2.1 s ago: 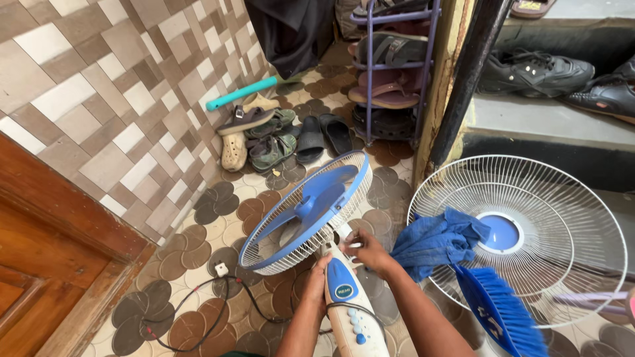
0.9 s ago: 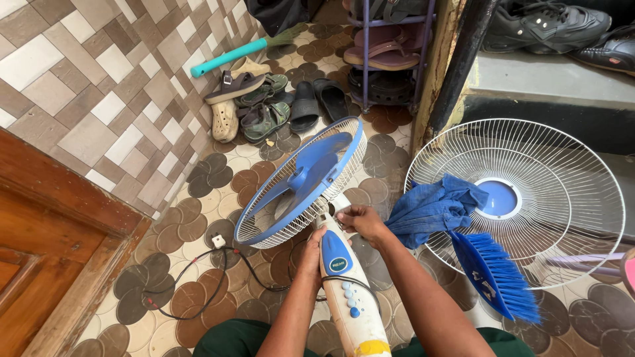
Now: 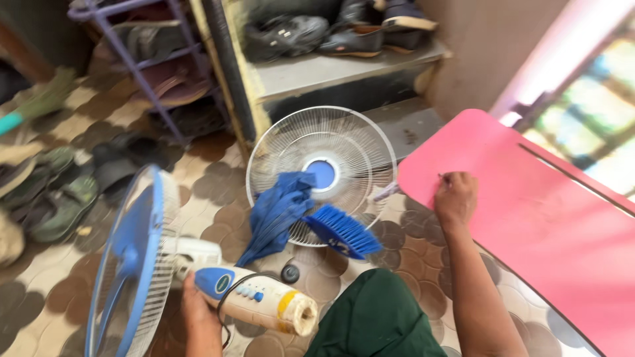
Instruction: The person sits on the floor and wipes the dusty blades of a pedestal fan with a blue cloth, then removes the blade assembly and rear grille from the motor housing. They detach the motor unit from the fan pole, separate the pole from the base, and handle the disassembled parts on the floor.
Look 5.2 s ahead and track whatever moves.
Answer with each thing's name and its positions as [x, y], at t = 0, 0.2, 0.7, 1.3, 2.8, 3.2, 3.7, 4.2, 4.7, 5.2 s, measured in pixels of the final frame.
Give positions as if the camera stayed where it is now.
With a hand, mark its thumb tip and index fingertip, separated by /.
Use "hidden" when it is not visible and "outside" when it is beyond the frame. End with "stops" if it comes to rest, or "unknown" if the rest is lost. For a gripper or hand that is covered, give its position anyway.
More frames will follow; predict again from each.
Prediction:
white and blue fan head with control column: [187, 270] [187, 263] [187, 252] [160, 241] [29, 334] [85, 268] [142, 245] [158, 246] [160, 244] [156, 250]
small dark wing bolt: [443, 178] [436, 182] [414, 194] hidden hidden hidden hidden hidden hidden hidden
left hand: [190, 273]/[207, 265] [196, 265]/[213, 258] [194, 267]/[201, 259] [153, 270]/[155, 263] [140, 253]/[53, 245] [48, 162]/outside [10, 135]/outside [52, 127]/outside [60, 157]/[6, 135] [38, 181]/[6, 146]
right hand: [442, 177]/[445, 175] [428, 180]/[434, 172] [256, 269]/[241, 222] [270, 173]/[248, 157] [91, 267]/outside [140, 251]/[151, 221] [199, 308]/[201, 243] [170, 330]/[181, 262] [176, 319]/[184, 268] [177, 329]/[182, 279]

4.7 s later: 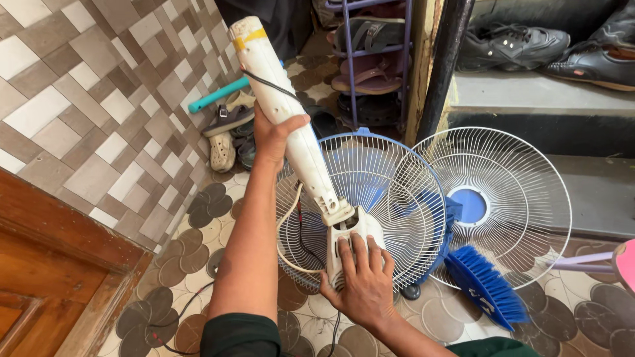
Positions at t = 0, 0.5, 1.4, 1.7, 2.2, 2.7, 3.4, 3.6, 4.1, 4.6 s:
white and blue fan head with control column: [337, 210] [332, 213] [325, 203] [315, 212] [317, 209] [317, 208] [314, 211] [312, 212] [316, 213] [330, 215]
left hand: [304, 119]/[279, 94] [287, 132]/[276, 101] [317, 168]/[300, 172] [301, 173]/[291, 174] [307, 171]/[295, 168] [306, 172]/[294, 170] [301, 174]/[290, 179] [298, 176]/[288, 180] [309, 185]/[289, 181] [343, 211]/[308, 191]
right hand: [325, 274]/[346, 238] [321, 282]/[340, 246] [288, 266]/[312, 227] [287, 274]/[297, 237] [294, 277]/[299, 237] [291, 278]/[298, 236] [284, 283]/[293, 242] [284, 283]/[292, 244] [299, 290]/[314, 245] [277, 169]/[315, 132]

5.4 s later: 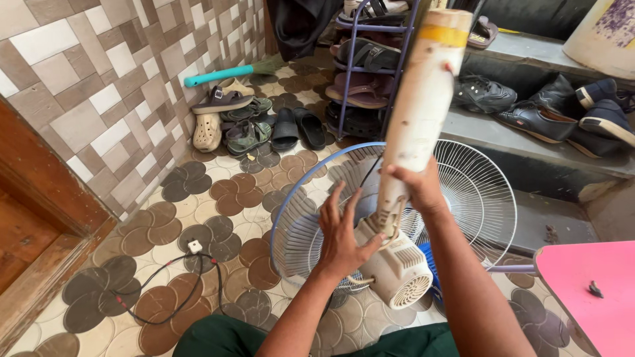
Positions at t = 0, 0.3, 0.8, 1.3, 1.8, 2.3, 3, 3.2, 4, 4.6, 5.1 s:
white and blue fan head with control column: [385, 220] [367, 219] [357, 218] [347, 215] [331, 201] [367, 199] [384, 193] [389, 192] [385, 190] [381, 191] [375, 190]
left hand: [382, 237]/[356, 192] [365, 211]/[343, 173] [340, 169]/[337, 126] [325, 139]/[319, 118] [300, 119]/[276, 108] [357, 122]/[356, 100] [406, 93]/[386, 84] [412, 97]/[394, 86] [395, 97]/[379, 89] [392, 99]/[378, 92] [373, 101]/[362, 93]
right hand: [389, 171]/[390, 155] [353, 178]/[360, 151] [338, 181]/[328, 148] [370, 246]/[386, 207] [370, 243]/[386, 194] [395, 206]/[402, 182] [407, 197]/[410, 183] [423, 192]/[427, 187] [382, 191]/[391, 192] [377, 192]/[387, 181] [372, 199]/[379, 179]

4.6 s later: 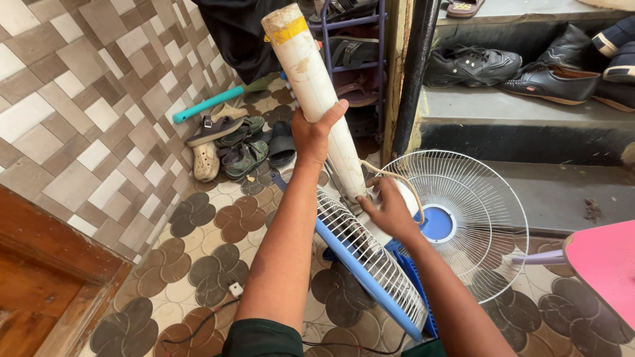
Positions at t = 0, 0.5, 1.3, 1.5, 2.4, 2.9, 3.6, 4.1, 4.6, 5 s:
white and blue fan head with control column: [356, 200] [350, 200] [358, 191] [363, 184] [355, 189] [349, 193] [346, 196] [402, 193] [411, 194] [408, 208]
left hand: [341, 103]/[330, 96] [320, 110]/[312, 102] [337, 93]/[319, 87] [349, 84]/[332, 78] [326, 91]/[321, 87] [308, 99]/[307, 89] [305, 106]/[296, 89] [401, 130]/[382, 116] [416, 202]/[395, 175] [416, 178]/[408, 179]
right hand: [358, 200]/[368, 185] [353, 208]/[362, 183] [360, 200]/[360, 177] [364, 195]/[367, 171] [353, 194]/[359, 173] [345, 200]/[355, 179] [347, 206]/[357, 185] [400, 196]/[411, 189] [407, 190]/[415, 185] [404, 228]/[410, 210]

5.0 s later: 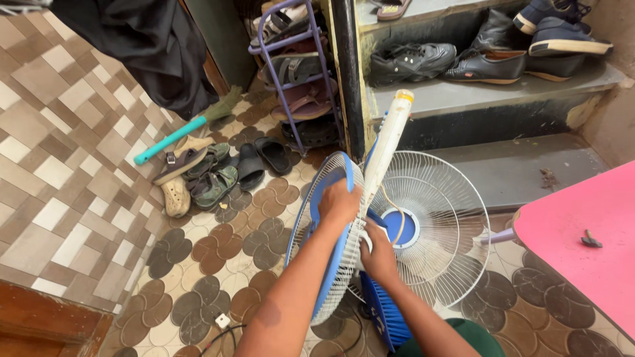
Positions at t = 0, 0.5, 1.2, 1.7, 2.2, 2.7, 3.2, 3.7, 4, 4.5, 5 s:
white and blue fan head with control column: [359, 216] [346, 216] [265, 236] [252, 236] [276, 236] [257, 242] [233, 254] [214, 264] [198, 267] [212, 260] [238, 242]
left hand: [359, 186]/[355, 188] [335, 186]/[333, 187] [256, 219]/[251, 219] [242, 221]/[232, 215] [266, 224]/[262, 213] [230, 231]/[225, 221] [184, 265]/[176, 262] [170, 280]/[159, 270] [254, 274]/[219, 251] [289, 235]/[256, 193] [195, 126]/[160, 109]
right hand: [359, 237]/[362, 218] [352, 261]/[382, 236] [309, 275]/[314, 260] [327, 269]/[331, 253] [318, 241]/[321, 206] [324, 251]/[317, 216] [300, 240]/[287, 217] [307, 221]/[329, 202] [281, 245]/[304, 214] [302, 194]/[294, 186] [265, 269]/[274, 233]

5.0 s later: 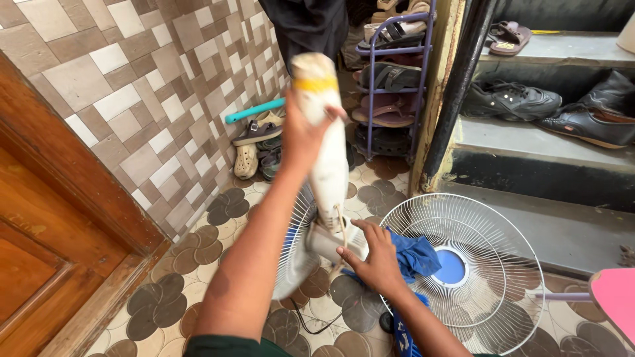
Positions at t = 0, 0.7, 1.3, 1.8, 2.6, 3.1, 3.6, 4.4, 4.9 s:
white and blue fan head with control column: [331, 220] [316, 216] [304, 211] [300, 207] [292, 210] [294, 210] [302, 221] [309, 238] [304, 229]
left hand: [340, 106]/[308, 84] [269, 92]/[255, 89] [257, 92]/[226, 91] [299, 162]/[277, 154] [284, 169]/[271, 162] [288, 169]/[275, 162] [298, 182]/[293, 173] [314, 209]/[308, 195] [302, 189]/[294, 180]
right hand: [340, 253]/[355, 223] [338, 274]/[348, 222] [332, 262]/[350, 206] [319, 257]/[343, 200] [323, 277]/[347, 224] [321, 280]/[349, 229] [314, 301]/[352, 248] [353, 273]/[350, 255] [325, 234]/[318, 218]

